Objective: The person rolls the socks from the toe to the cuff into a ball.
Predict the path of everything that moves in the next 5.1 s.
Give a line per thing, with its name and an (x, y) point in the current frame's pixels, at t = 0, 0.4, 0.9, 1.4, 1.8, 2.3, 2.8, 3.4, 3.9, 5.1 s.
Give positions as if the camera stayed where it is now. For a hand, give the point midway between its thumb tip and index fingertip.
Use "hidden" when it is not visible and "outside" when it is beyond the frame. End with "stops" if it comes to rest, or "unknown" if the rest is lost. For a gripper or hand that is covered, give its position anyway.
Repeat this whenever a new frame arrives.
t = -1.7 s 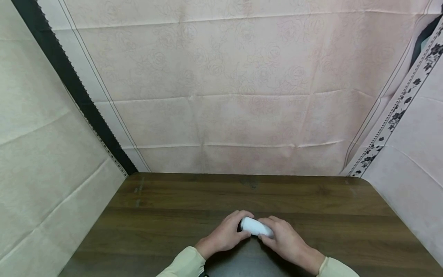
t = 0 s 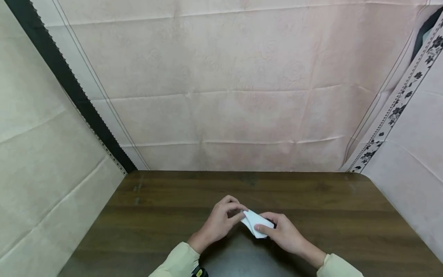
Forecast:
rolled white socks: (258, 223) (257, 224) (258, 219) (258, 216) (257, 214) (256, 209) (256, 209) (253, 211) (252, 212) (248, 207)
left hand: (246, 213) (248, 215) (249, 215) (246, 207) (244, 206) (242, 203) (242, 202) (240, 203) (238, 202) (235, 197)
right hand: (252, 223) (252, 223) (254, 221) (257, 218) (257, 216) (257, 211) (256, 213) (252, 213) (250, 213) (253, 210)

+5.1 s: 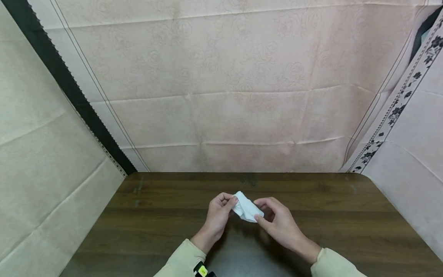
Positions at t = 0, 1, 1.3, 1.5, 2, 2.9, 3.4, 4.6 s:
left hand: (236, 198) (242, 200) (243, 200) (243, 201) (247, 205) (238, 197) (238, 194) (242, 206)
right hand: (253, 211) (248, 204) (249, 198) (249, 197) (250, 196) (245, 219) (247, 210) (258, 195)

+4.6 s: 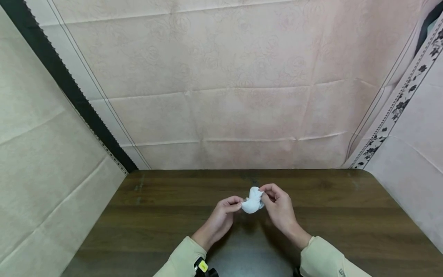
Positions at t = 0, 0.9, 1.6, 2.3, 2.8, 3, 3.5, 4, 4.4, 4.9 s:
rolled white socks: (254, 201) (253, 198) (252, 199) (248, 199) (247, 198) (247, 200) (249, 200) (250, 206) (250, 208) (253, 211)
left hand: (243, 203) (247, 200) (248, 201) (242, 194) (244, 196) (243, 197) (244, 197) (247, 204) (246, 207) (247, 209)

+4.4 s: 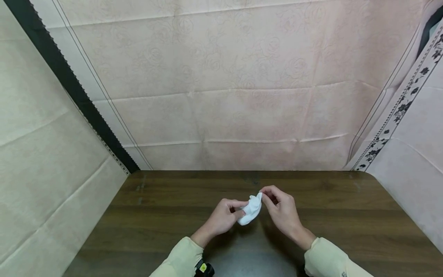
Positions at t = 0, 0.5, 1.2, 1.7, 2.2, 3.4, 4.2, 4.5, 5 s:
rolled white socks: (251, 209) (254, 212) (252, 212) (251, 200) (253, 196) (253, 194) (253, 195) (253, 195) (249, 200)
left hand: (247, 208) (249, 210) (247, 211) (244, 203) (246, 203) (240, 200) stops
right hand: (259, 195) (257, 197) (256, 198) (250, 203) (250, 197) (252, 195) (253, 196) (253, 196) (250, 200)

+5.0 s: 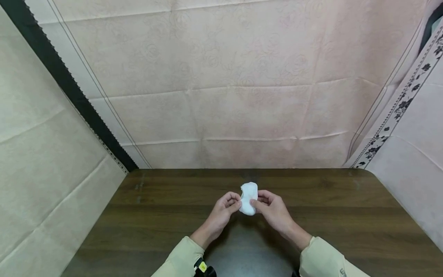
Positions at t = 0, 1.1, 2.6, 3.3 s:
rolled white socks: (248, 199) (247, 205) (246, 204) (245, 208)
right hand: (249, 198) (247, 202) (250, 203) (250, 209)

